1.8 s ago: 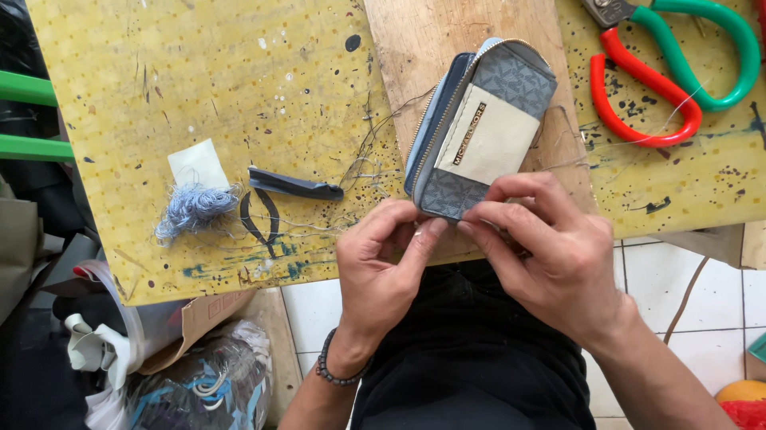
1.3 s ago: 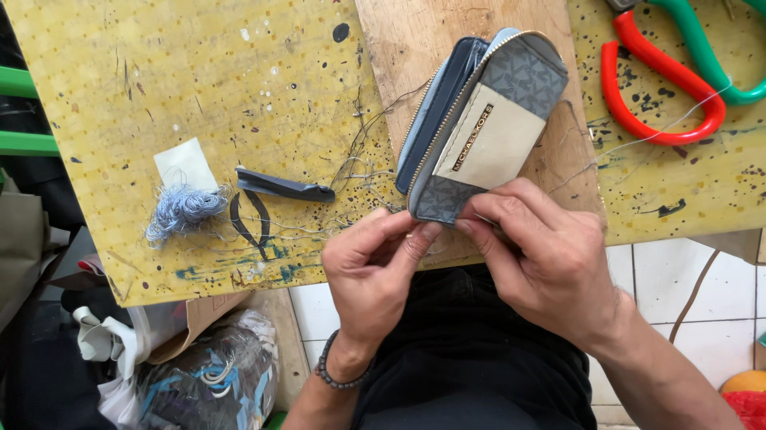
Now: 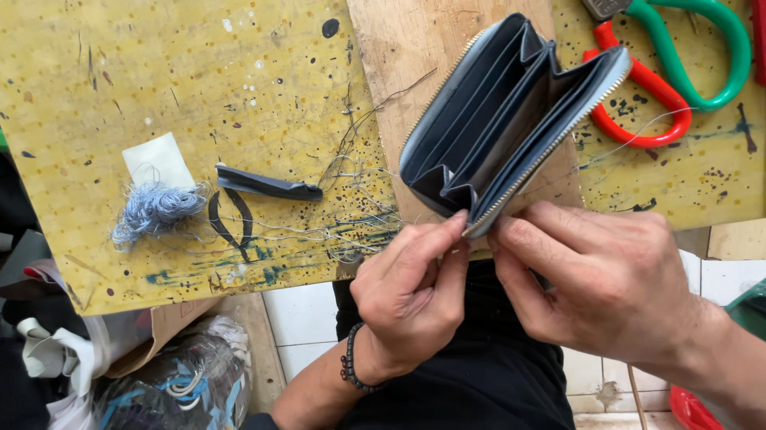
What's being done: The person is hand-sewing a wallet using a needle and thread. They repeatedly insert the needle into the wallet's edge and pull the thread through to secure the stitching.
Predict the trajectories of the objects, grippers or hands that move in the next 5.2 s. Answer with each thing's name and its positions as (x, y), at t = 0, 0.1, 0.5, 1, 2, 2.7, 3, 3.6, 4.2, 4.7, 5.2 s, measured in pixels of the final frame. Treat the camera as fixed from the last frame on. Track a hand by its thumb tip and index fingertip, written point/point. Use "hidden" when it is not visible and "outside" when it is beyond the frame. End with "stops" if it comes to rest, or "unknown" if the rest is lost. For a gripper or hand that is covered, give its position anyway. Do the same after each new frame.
grey and cream zip wallet: (509, 123) (516, 120) (531, 132) (592, 154) (483, 118) (475, 118) (477, 118) (482, 119) (488, 123) stops
wooden-handled sewing awl needle: hidden (542, 274) hidden hidden hidden (516, 242) (510, 238) (519, 252) hidden hidden (494, 227)
pale sewing thread strand: (604, 154) (603, 154) (521, 166) (442, 177) (591, 157) (597, 156) (599, 156) (585, 164) (603, 159) stops
left hand: (459, 232)/(460, 218) (462, 231)/(464, 221) (463, 239)/(469, 224) (453, 282)/(461, 276) (444, 223)/(432, 210) (427, 213)/(421, 217) (432, 214)/(421, 207) (434, 215)/(426, 215) (438, 216)/(429, 220) (392, 236)/(391, 268) (392, 207)/(403, 199)
right hand: (499, 227)/(512, 248) (504, 227)/(522, 252) (517, 228)/(538, 249) (554, 239)/(594, 279) (483, 219)/(476, 219) (450, 235)/(484, 200) (480, 237)/(475, 234) (493, 273)/(457, 219) (482, 269)/(465, 229) (700, 242)/(702, 259) (460, 211)/(473, 205)

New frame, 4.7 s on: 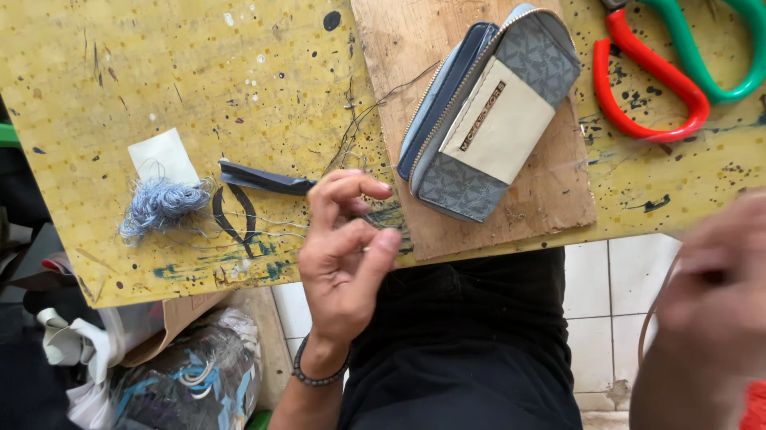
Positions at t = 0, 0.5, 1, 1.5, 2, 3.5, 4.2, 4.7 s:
grey and cream zip wallet: (488, 113) (491, 114) (492, 109) (497, 113) (493, 111) (595, 157) (545, 131) (480, 112)
wooden-handled sewing awl needle: hidden (497, 223) (489, 217) (507, 209) hidden hidden hidden hidden
pale sewing thread strand: (609, 152) (608, 151) (613, 145) (616, 147) (616, 147) (481, 275) (404, 157) (577, 161)
left hand: (391, 232)/(391, 264) (392, 203)/(404, 194) (425, 209)/(412, 194) (446, 211)/(427, 199) (452, 209)/(437, 200) (456, 288)/(457, 282) (464, 244)/(466, 228) (429, 208)/(416, 198)
right hand: (713, 239)/(715, 256) (461, 207)/(475, 200) (461, 200)/(471, 195) (470, 198)/(484, 189) (478, 222)/(473, 207) (558, 241)/(594, 273) (524, 232)/(535, 259) (521, 212)/(518, 216)

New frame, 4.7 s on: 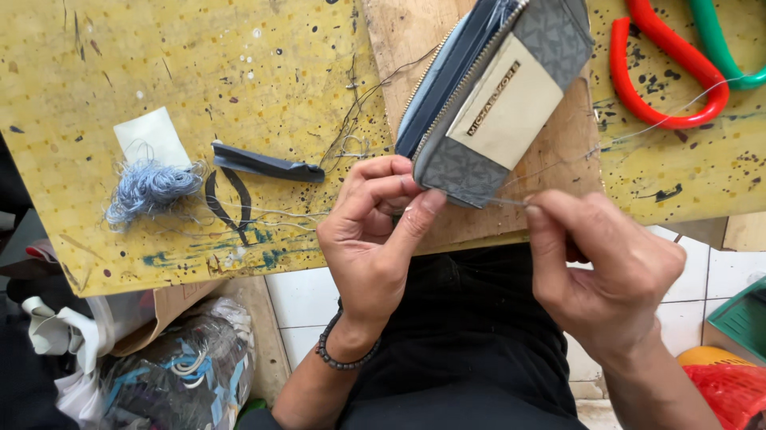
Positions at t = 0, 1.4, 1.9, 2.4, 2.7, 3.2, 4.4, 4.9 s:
grey and cream zip wallet: (494, 98) (500, 100) (503, 103) (504, 104) (506, 101) (508, 102) (509, 96) (545, 89)
wooden-handled sewing awl needle: hidden (602, 271) (556, 240) (520, 215) (511, 210) (565, 190) hidden hidden
pale sewing thread strand: (592, 153) (506, 230) (661, 144) (634, 152) (649, 145) (640, 140) (640, 140) (656, 137)
left hand: (437, 199)/(423, 188) (437, 198)/(405, 234) (395, 200)/(403, 198) (443, 201)/(434, 209) (437, 196)/(429, 195) (468, 199)/(454, 190) (471, 199)/(456, 191) (468, 199)/(483, 183)
right hand: (532, 205)/(529, 209) (588, 310)/(546, 251) (511, 207)/(516, 189) (491, 195)/(496, 193) (485, 190)/(488, 189) (530, 189)/(530, 161) (502, 196)/(499, 194) (516, 198)/(518, 212)

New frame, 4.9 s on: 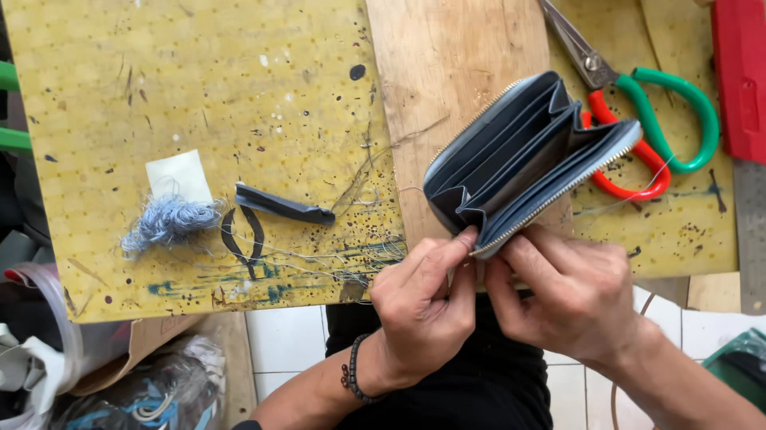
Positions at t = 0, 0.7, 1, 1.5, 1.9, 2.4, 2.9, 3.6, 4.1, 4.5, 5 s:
grey and cream zip wallet: (524, 161) (579, 176) (588, 177) (556, 176) (559, 177) (562, 180) (554, 172) (554, 180) (525, 161) (496, 158) (500, 152)
pale sewing thread strand: (610, 207) (414, 192) (416, 197) (429, 194) (434, 195) (436, 195) (432, 194) (435, 194) (464, 252) (614, 213) (611, 212)
left hand: (460, 246)/(474, 234) (437, 274)/(441, 268) (451, 276)/(459, 260) (471, 263)/(480, 250) (476, 261)/(487, 250) (475, 263)/(494, 247) (468, 257)/(481, 243) (467, 273)/(485, 247) (457, 263)/(438, 258) (462, 240)/(448, 233) (455, 235)/(445, 240)
right hand: (501, 248)/(503, 260) (541, 256)/(577, 288) (549, 257)/(582, 288) (558, 251)/(578, 304) (563, 250)/(580, 295) (557, 249)/(586, 294) (553, 248)/(578, 283) (554, 248)/(586, 293) (519, 245)/(511, 266) (502, 245)/(501, 241) (479, 269)/(501, 264)

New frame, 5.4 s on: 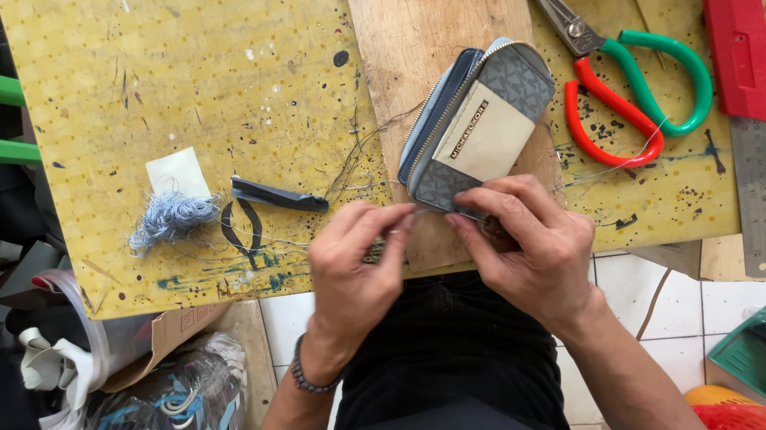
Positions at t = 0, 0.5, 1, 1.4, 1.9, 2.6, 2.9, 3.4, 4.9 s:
grey and cream zip wallet: (476, 127) (474, 122) (488, 89) (471, 50) (463, 111) (489, 115) (481, 119) (471, 126) (472, 136)
wooden-handled sewing awl needle: (496, 229) (486, 228) (500, 193) (545, 117) (522, 218) hidden hidden hidden (515, 268)
pale sewing thread strand: (586, 177) (579, 183) (512, 148) (469, 126) hidden hidden hidden hidden (586, 177)
left hand: (409, 221)/(405, 211) (426, 261)/(298, 200) (450, 189)/(431, 152) (440, 149)/(430, 129) (448, 201)/(436, 177) (466, 218)/(472, 184) (441, 224)/(443, 185) (406, 219)/(421, 210) (428, 214)/(429, 214)
right hand: (452, 208)/(463, 200) (454, 203)/(468, 209) (460, 170)/(464, 177) (503, 113)/(512, 120) (476, 209)/(465, 190) (506, 222)/(504, 232) (497, 212)/(494, 222) (473, 223)/(484, 231) (472, 249)/(480, 243)

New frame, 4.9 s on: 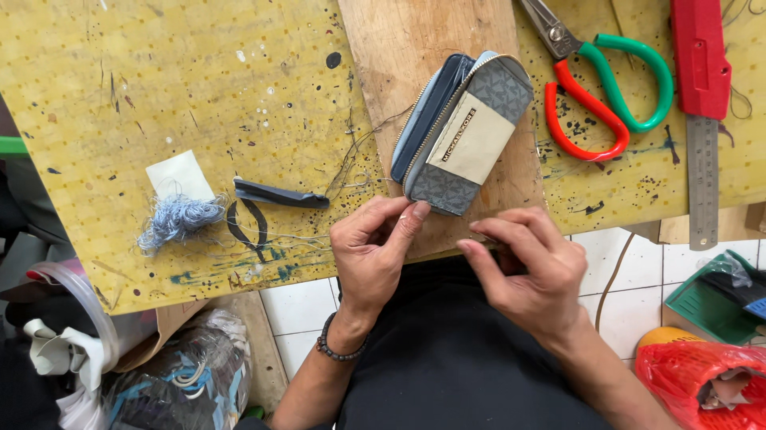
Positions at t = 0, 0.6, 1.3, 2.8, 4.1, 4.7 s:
wooden-handled sewing awl needle: (500, 251) (530, 225) (501, 212) (498, 230) (555, 251) hidden
pale sewing thread strand: (563, 171) (483, 218) (453, 210) (404, 209) hidden (566, 170)
left hand: (422, 204)/(423, 204) (426, 201)/(427, 202) (425, 214)/(434, 208) (406, 211)/(415, 203) (424, 230)/(416, 218) (436, 219)/(431, 215)
right hand: (462, 235)/(470, 229) (504, 227)/(502, 228) (471, 215)/(468, 216) (467, 222)/(453, 163) (531, 220)/(531, 193) (469, 205)/(474, 202)

